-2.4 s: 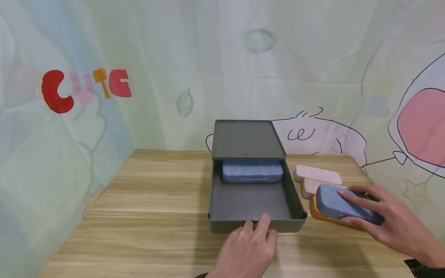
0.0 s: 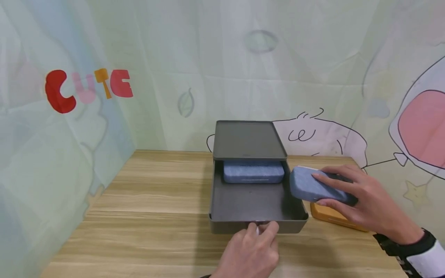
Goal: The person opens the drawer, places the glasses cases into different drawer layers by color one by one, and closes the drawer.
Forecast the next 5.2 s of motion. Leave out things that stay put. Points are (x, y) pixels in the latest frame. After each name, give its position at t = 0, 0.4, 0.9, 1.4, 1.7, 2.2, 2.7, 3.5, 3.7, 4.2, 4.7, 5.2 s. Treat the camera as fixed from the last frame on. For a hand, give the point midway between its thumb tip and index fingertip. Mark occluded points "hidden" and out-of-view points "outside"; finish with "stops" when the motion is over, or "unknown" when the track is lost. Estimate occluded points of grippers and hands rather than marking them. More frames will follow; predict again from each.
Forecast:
blue glasses case: (323, 187) (312, 184) (302, 182) (288, 180) (281, 180) (267, 180) (255, 183) (254, 195) (254, 196) (256, 199) (256, 201) (258, 197)
right hand: (307, 189) (297, 186) (287, 185) (273, 186) (267, 186) (252, 187) (238, 189) (234, 199) (235, 201) (234, 204) (235, 204) (256, 168)

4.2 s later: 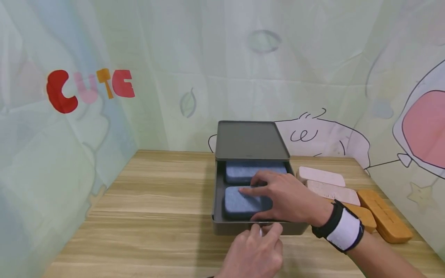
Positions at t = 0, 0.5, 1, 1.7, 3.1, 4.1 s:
left hand: (262, 237) (262, 237) (262, 236) (263, 237) (262, 228) (260, 225)
right hand: (237, 206) (238, 205) (258, 169) (273, 157) stops

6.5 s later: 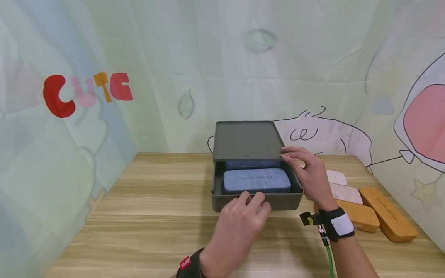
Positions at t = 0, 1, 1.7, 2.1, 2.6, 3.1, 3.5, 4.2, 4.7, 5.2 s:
dark gray drawer with white knob: (257, 185) (255, 182) (254, 179) (253, 177) (252, 174) (251, 172) (251, 171) (249, 169) stops
left hand: (251, 210) (251, 201) (248, 194) (247, 191) (246, 188) (246, 185) (247, 185) (241, 180) (245, 181) (246, 180)

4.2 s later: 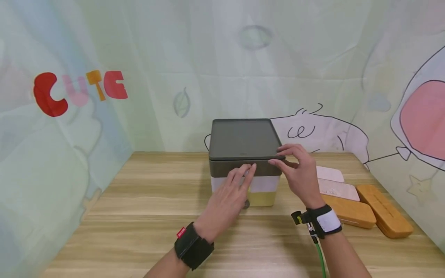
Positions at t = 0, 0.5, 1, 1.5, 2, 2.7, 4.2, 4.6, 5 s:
left hand: (238, 178) (241, 180) (243, 179) (242, 191) (239, 189) (239, 191) (238, 192) (238, 196) (238, 200)

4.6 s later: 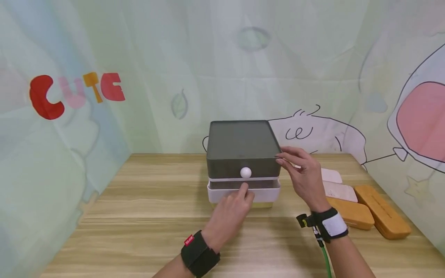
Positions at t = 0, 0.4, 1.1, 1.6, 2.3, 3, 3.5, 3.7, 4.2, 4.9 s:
white drawer: (244, 191) (244, 192) (244, 194) (246, 197) (246, 199) (247, 201) (247, 203) (248, 203) (248, 205) (248, 207)
left hand: (236, 198) (237, 202) (237, 206) (239, 209) (241, 215) (241, 220) (245, 223) (246, 224) (249, 229) (249, 235)

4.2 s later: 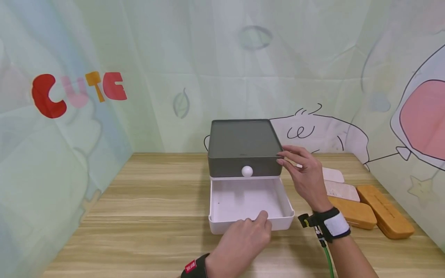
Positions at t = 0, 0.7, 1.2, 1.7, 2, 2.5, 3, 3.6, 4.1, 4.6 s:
left hand: (251, 228) (250, 234) (252, 238) (256, 245) (256, 251) stops
right hand: (269, 159) (270, 159) (269, 159) (270, 159) (270, 159) (272, 155) (280, 165) (305, 190) (322, 204) (333, 208)

